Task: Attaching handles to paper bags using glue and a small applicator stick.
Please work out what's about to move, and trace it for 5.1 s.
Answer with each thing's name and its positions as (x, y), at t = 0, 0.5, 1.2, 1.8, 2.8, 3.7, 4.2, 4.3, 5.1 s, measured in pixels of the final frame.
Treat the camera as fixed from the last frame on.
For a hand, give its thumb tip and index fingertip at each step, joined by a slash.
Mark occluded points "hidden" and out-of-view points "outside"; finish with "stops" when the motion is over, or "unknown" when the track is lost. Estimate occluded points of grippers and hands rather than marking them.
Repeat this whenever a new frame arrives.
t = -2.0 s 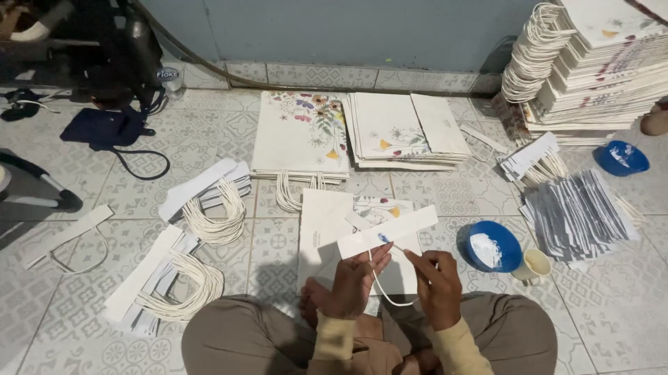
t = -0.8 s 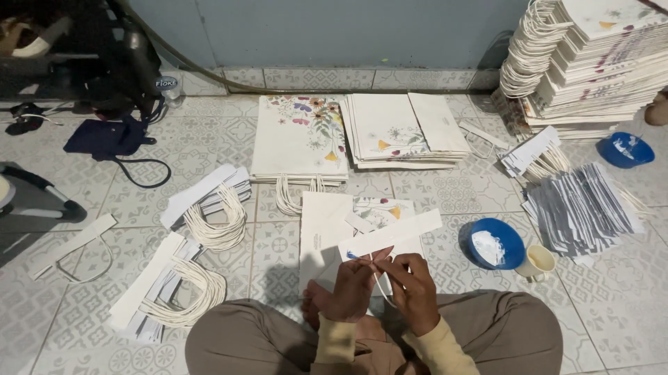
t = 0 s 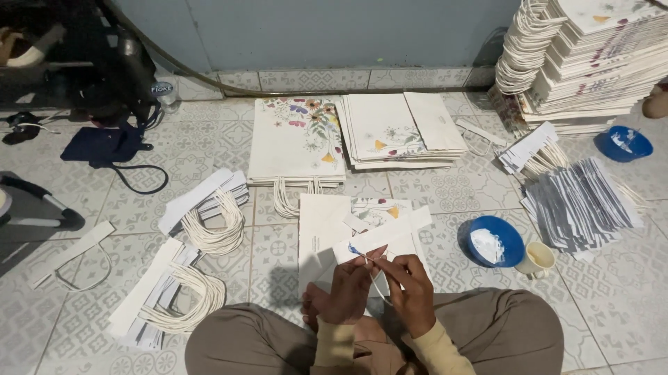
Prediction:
white paper handle with cord loop: (383, 236) (379, 235) (375, 234) (378, 237) (445, 219) (425, 253) (413, 246) (410, 247) (405, 254)
blue-tipped glue applicator stick: (365, 256) (414, 236) (462, 242) (487, 249) stops
floral paper bag: (350, 240) (350, 240) (350, 240) (350, 240) (337, 258) (334, 251) stops
left hand: (369, 267)/(368, 271) (365, 266)/(356, 278) (362, 264)/(370, 258) (369, 262)/(376, 252) (415, 258)/(397, 231) (390, 251)/(391, 237) (390, 254)/(390, 239) (390, 254)/(390, 239) (388, 256)/(387, 244)
right hand: (385, 273)/(378, 260) (429, 258)/(427, 244) (451, 249)/(447, 237) (436, 254)/(420, 250) (462, 226)/(458, 227) (457, 258)/(456, 264) (441, 256)/(441, 263) (435, 254)/(438, 262) (417, 269)/(412, 269)

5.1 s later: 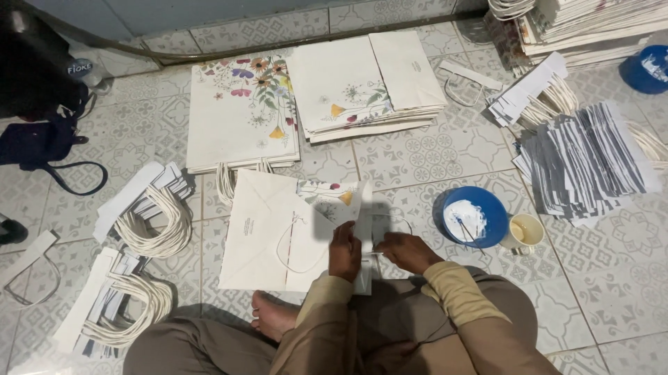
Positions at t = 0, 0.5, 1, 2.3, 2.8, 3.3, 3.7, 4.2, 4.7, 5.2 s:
right hand: (386, 251)/(381, 252) (389, 251)/(380, 252) (388, 252)/(381, 255) (378, 217)/(372, 216) stops

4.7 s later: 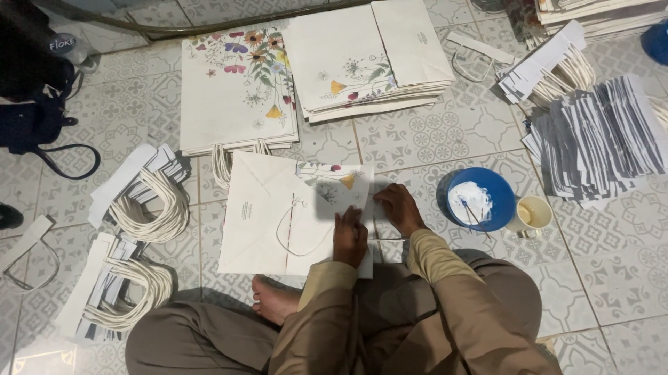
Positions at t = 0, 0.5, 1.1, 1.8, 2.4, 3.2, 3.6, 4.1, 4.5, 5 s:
white paper handle with cord loop: (378, 220) (378, 220) (379, 219) hidden hidden (385, 240) (381, 231) (370, 207) (383, 234) (383, 234)
white paper handle with cord loop: (314, 204) (314, 204) (314, 204) (314, 204) (314, 204) (314, 201) (293, 220) (199, 315) (311, 261) (362, 264)
floral paper bag: (299, 214) (299, 215) (299, 215) (300, 215) (303, 221) (307, 214) (297, 205) (266, 185) (281, 202) (281, 202)
left hand: (361, 227)/(361, 211) (364, 228)/(362, 212) (375, 221)/(373, 200) (384, 214)/(371, 190) (383, 219)/(370, 197) (307, 216)/(292, 202) (270, 230)/(269, 226) (241, 290)/(249, 277) (326, 296)/(339, 288) (334, 299)/(353, 281)
right hand: (383, 198)/(375, 200) (382, 198)/(377, 199) (380, 200)/(377, 198) (378, 180)/(374, 174) (351, 182)/(350, 167) (348, 174)/(358, 165) (344, 162)/(347, 148) (318, 237)/(311, 230) (345, 269)/(339, 255) (368, 270)/(371, 264)

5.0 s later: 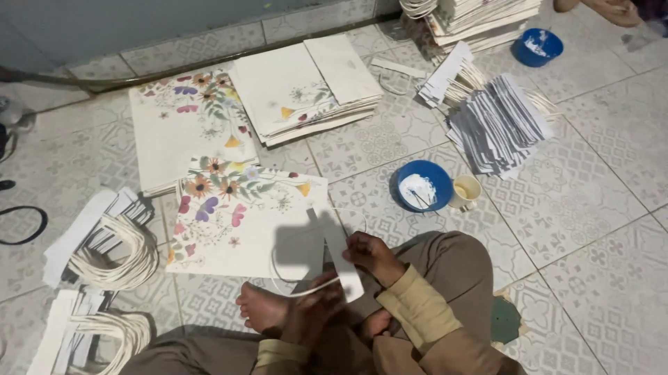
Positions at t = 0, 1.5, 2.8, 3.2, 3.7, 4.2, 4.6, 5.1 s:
blue-tipped glue applicator stick: (420, 198) (427, 190) (352, 208) (344, 251) (349, 213) (346, 242) (346, 224) (349, 225)
left hand: (322, 292)/(335, 274) (336, 281)/(338, 257) (334, 284)/(330, 251) stops
right hand: (347, 258)/(348, 252) (431, 199)/(430, 195) (369, 216)/(366, 211) (361, 255)/(352, 247) (365, 221)/(355, 215) (366, 248)/(357, 241) (364, 229)/(356, 224) (367, 232)/(359, 227)

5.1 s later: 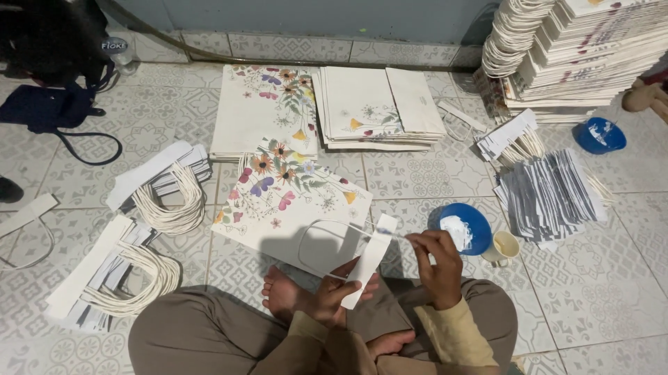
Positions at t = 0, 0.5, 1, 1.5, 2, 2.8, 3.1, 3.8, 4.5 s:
blue-tipped glue applicator stick: (396, 235) (384, 239) (399, 235) (384, 264) (396, 234) (400, 232) (388, 259) (467, 234) (466, 238)
right hand: (413, 245)/(408, 238) (403, 250)/(397, 240) (416, 250)/(412, 240) (404, 275)/(396, 262) (413, 243)/(409, 235) (418, 243)/(412, 232) (407, 271)/(399, 258) (477, 240)/(470, 239) (477, 244)/(469, 243)

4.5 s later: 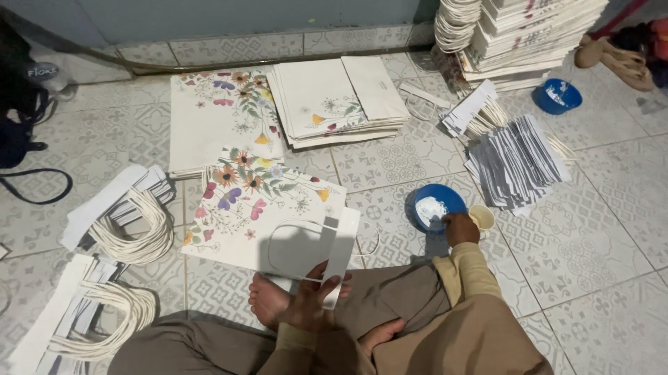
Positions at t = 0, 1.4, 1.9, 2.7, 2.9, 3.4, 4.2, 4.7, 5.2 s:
blue-tipped glue applicator stick: (438, 218) (365, 253) (358, 257) (359, 266) (360, 259) (369, 236) (351, 276) (360, 249) (350, 275)
left hand: (335, 281)/(336, 262) (338, 285)/(341, 262) (338, 286)/(341, 264) (338, 287)/(342, 262) (339, 289)/(343, 261) (339, 292)/(345, 263) (320, 300)/(337, 264) (326, 288)/(338, 259) (322, 285)/(337, 257)
right hand: (450, 222)/(443, 221) (386, 255)/(376, 249) (379, 264)/(368, 255) (382, 277)/(371, 264) (385, 269)/(374, 258) (389, 243)/(382, 238) (378, 287)/(364, 274) (381, 262)/(372, 251) (381, 285)/(367, 273)

